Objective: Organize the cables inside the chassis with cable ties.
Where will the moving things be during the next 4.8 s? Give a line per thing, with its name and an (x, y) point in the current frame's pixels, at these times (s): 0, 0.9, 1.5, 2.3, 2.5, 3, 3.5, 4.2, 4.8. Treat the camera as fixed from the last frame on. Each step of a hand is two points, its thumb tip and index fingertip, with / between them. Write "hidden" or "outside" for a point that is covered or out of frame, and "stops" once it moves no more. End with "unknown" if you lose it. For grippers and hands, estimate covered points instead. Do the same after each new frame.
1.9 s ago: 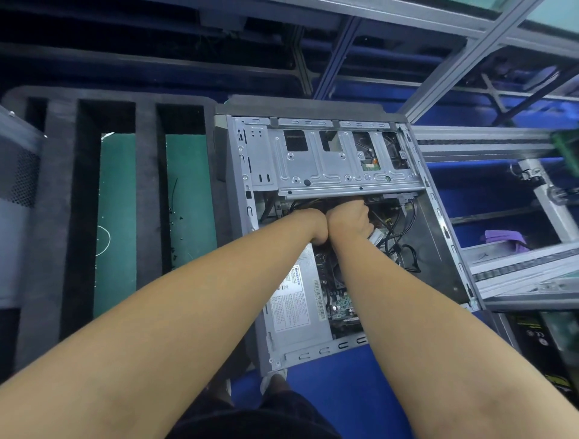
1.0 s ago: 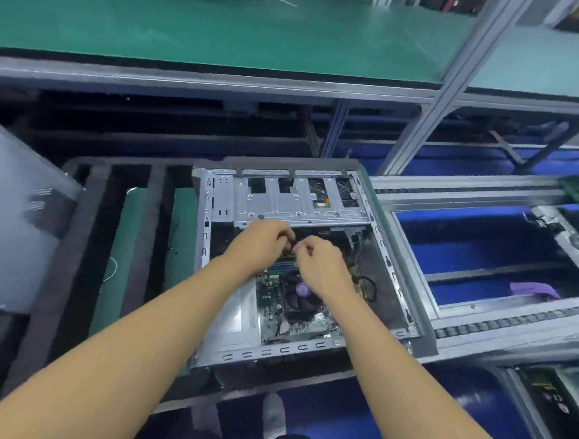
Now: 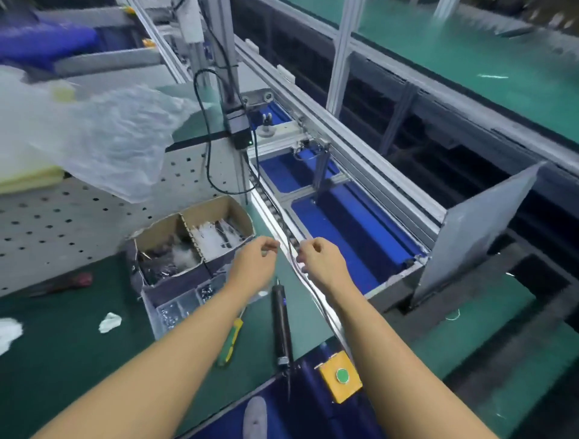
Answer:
white cable tie: hidden hidden (243, 211) outside outside outside outside outside outside
left hand: (268, 251)/(280, 245) (205, 243)/(212, 243) (236, 225)/(235, 226) outside outside outside outside outside outside
right hand: (302, 244)/(298, 255) (266, 230)/(261, 236) (288, 241)/(281, 247) outside outside unknown

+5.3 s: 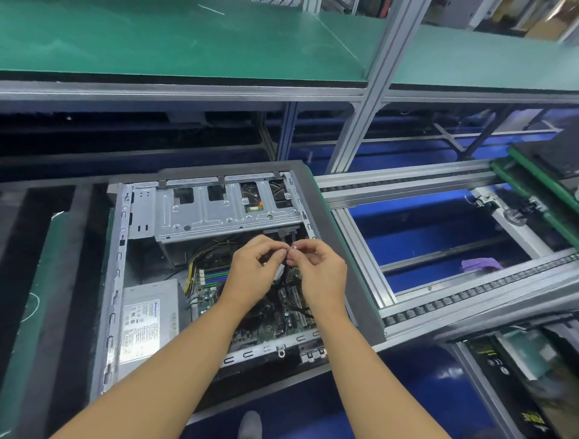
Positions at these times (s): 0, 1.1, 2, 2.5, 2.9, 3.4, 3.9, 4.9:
white cable tie: (290, 249) (295, 257) (294, 267) (286, 262) (293, 263) hidden hidden hidden
black cable bundle: (286, 279) (291, 286) (287, 287) (283, 279) (285, 280) (304, 280) (285, 269) (283, 266)
left hand: (282, 252)/(290, 250) (297, 259)/(299, 250) (283, 266)/(282, 261) (282, 256)/(282, 250) (292, 266)/(284, 252) (240, 260)/(247, 247) (242, 275)/(253, 274) (233, 268)/(245, 264)
right hand: (292, 251)/(293, 246) (301, 255)/(299, 256) (312, 261)/(307, 268) (282, 268)/(288, 279) (297, 281)/(300, 267) (255, 283)/(264, 268) (276, 291)/(280, 282) (257, 281)/(266, 280)

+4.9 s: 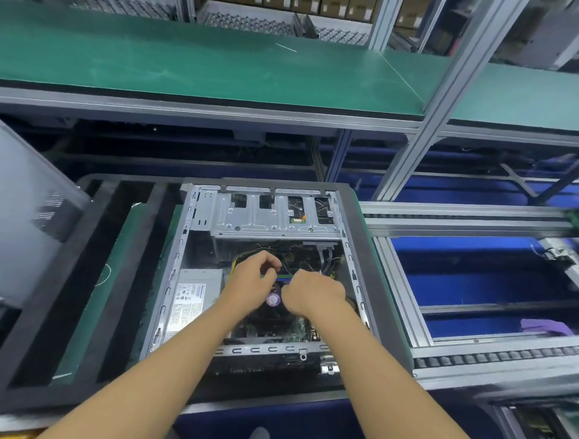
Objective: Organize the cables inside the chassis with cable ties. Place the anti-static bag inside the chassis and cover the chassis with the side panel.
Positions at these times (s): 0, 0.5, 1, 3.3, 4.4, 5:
translucent anti-static bag: hidden hidden hidden (55, 281) (232, 243) (229, 234)
black cable bundle: (317, 276) (324, 306) stops
left hand: (271, 270)/(282, 268) (167, 249)/(183, 236) outside outside/(42, 217) (207, 209)/(203, 207) (253, 213)/(258, 206)
right hand: (291, 286)/(298, 288) (194, 254)/(186, 249) outside (161, 251)/(164, 236) (308, 200)/(297, 210) (280, 202)/(298, 169)

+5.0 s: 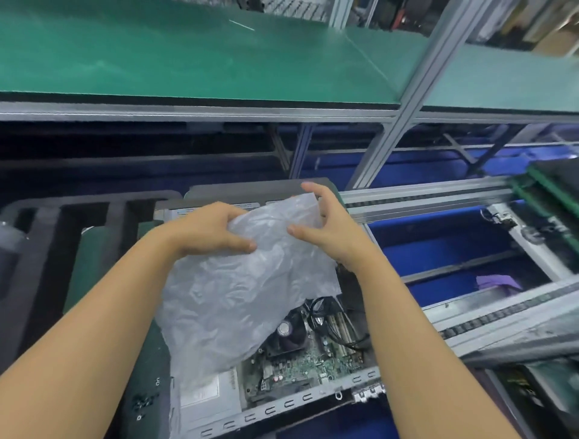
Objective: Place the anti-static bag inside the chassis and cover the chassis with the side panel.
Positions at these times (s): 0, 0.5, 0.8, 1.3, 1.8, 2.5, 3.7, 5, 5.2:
translucent anti-static bag: (244, 285) (266, 280) (290, 287) (308, 322) (290, 353) (285, 345) (267, 362) stops
gray vented side panel: (9, 249) (9, 249) (9, 249) (9, 249) (9, 249) (9, 249) (9, 249) (162, 181) (222, 230)
left hand: (257, 246)/(260, 235) (257, 243)/(252, 237) (262, 254)/(266, 259) (270, 299)/(272, 262) (259, 314)/(268, 303) (257, 304)/(260, 292) outside outside (130, 320)/(164, 289)
right hand: (287, 229)/(300, 186) (316, 246)/(314, 229) (321, 280)/(306, 274) (304, 277)/(296, 262) (277, 321)/(261, 297) (264, 343)/(252, 304) (56, 348)/(24, 357) (249, 196)/(188, 217) (347, 201)/(303, 214)

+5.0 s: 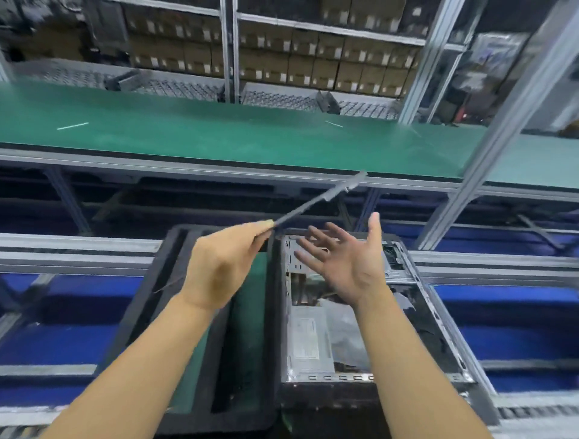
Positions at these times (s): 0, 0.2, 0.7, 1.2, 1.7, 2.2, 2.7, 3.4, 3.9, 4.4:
gray vented side panel: (308, 205) (338, 243) (381, 280) (364, 300) (360, 311) (357, 313) (356, 312) (355, 314) (356, 310) (365, 309)
left hand: (260, 230)/(262, 220) (326, 246)/(332, 243) (295, 291)/(324, 274) (279, 309)/(308, 299) (282, 321)/(312, 311) (280, 325)/(310, 315) (287, 304)/(308, 300) (330, 318)/(309, 281) (357, 380)/(353, 310) (325, 387)/(378, 340)
right hand: (365, 213)/(321, 226) (426, 219)/(396, 228) (404, 312)/(403, 301) (383, 341)/(381, 331) (395, 349)/(391, 351) (397, 358)/(387, 387) (393, 357)/(382, 388) (393, 359)/(372, 393) (431, 335)/(439, 334) (422, 339)/(445, 321)

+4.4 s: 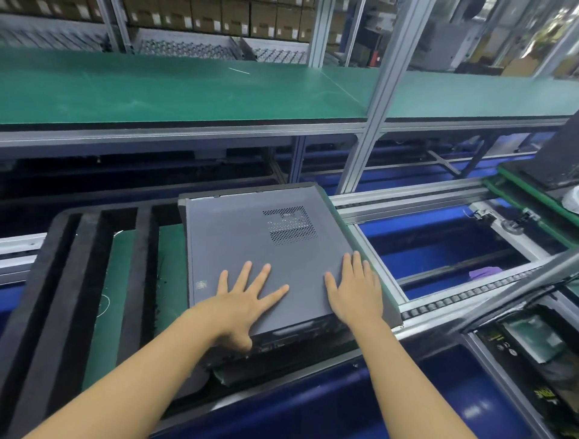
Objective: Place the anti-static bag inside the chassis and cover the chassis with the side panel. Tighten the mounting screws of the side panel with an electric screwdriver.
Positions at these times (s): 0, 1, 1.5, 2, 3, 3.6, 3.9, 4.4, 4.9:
gray vented side panel: (273, 256) (269, 257) (271, 258) (269, 256) (265, 247) (270, 240) (280, 247) stops
left hand: (241, 338)/(286, 283) (277, 332)/(274, 274) (273, 330)/(273, 265) (275, 328)/(255, 265) (268, 325)/(235, 273) (251, 324)/(226, 280) (117, 363)/(141, 376) outside/(57, 426) outside
right hand: (329, 271)/(349, 252) (329, 271)/(346, 251) (317, 267)/(319, 245) (312, 317)/(316, 254) (325, 305)/(333, 259) (320, 308)/(326, 272) (239, 332)/(228, 323) (115, 392)/(104, 389) outside

